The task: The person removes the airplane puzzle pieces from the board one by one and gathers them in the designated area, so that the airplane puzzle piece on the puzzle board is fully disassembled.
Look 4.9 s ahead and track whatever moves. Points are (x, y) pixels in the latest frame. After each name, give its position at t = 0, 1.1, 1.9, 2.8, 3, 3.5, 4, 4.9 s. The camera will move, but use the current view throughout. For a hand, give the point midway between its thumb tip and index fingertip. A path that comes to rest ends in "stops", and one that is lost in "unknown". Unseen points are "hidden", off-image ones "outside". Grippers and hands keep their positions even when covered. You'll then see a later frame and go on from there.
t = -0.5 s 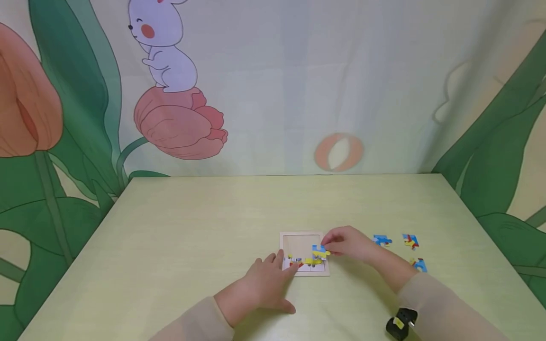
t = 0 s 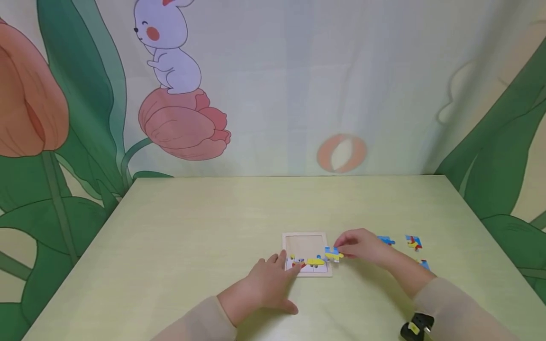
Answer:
blue and yellow puzzle piece: (333, 254) (355, 257) stops
right hand: (331, 242) (350, 245) (351, 246) (352, 247) (353, 247) (340, 244) (316, 251) (314, 249)

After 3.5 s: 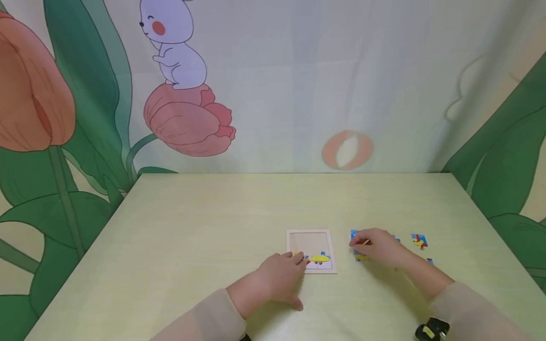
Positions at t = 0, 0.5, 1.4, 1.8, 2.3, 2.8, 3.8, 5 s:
white corner puzzle piece with yellow wing: (325, 261) (325, 261) (324, 261) (324, 261) (328, 261) (337, 260) (355, 263) (375, 267)
right hand: (345, 242) (321, 249) (319, 246) (319, 245) (322, 245) (331, 244) (346, 247) (365, 250)

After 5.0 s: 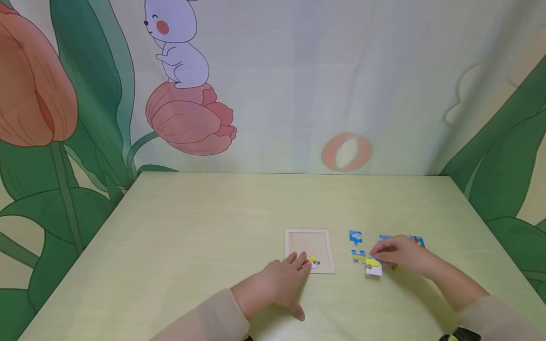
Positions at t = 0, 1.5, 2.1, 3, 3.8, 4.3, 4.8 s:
white corner puzzle piece with yellow wing: (373, 267) (415, 275) (429, 287) (432, 289) (428, 283) stops
right hand: (363, 250) (402, 257) (412, 265) (414, 267) (380, 253) (326, 250) (312, 253)

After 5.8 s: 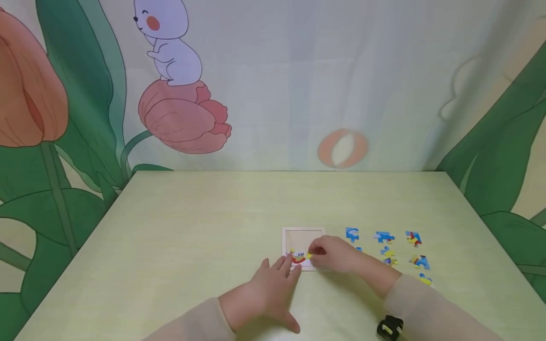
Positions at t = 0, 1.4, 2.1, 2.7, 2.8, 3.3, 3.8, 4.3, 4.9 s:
white edge puzzle piece with red and yellow markings: (305, 259) (306, 258) (321, 262) (334, 262) (336, 262) (342, 266) (353, 267) (364, 270) (383, 281)
right hand: (306, 251) (307, 246) (321, 248) (333, 249) (334, 250) (340, 253) (350, 253) (360, 256) (377, 264)

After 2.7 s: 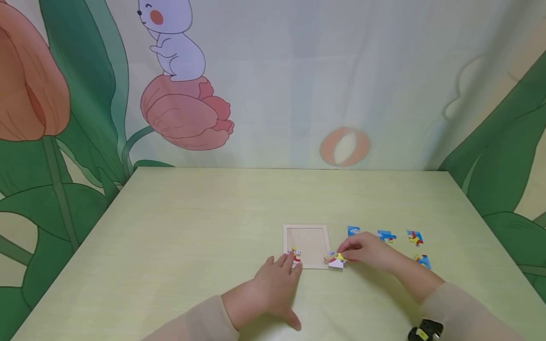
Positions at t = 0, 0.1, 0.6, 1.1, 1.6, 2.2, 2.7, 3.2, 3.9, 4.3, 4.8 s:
white edge puzzle piece with red and yellow markings: (335, 260) (337, 260) (343, 264) (354, 266) (366, 269) (385, 279) (395, 282) stops
right hand: (334, 248) (335, 249) (341, 251) (351, 251) (361, 255) (378, 263) (387, 266) (390, 266) (390, 267) (390, 266) (353, 256)

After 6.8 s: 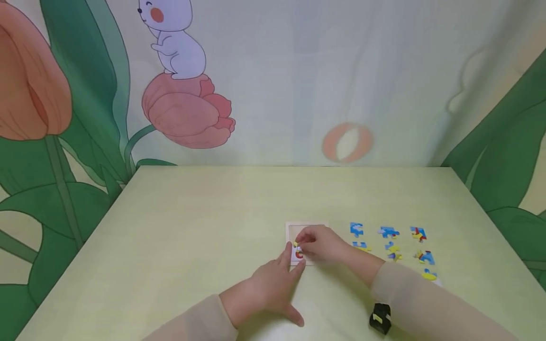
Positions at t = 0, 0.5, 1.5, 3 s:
white corner puzzle piece with red curve: (298, 252) (304, 252) (341, 252) hidden
right hand: (297, 239) (304, 238) (338, 240) unknown

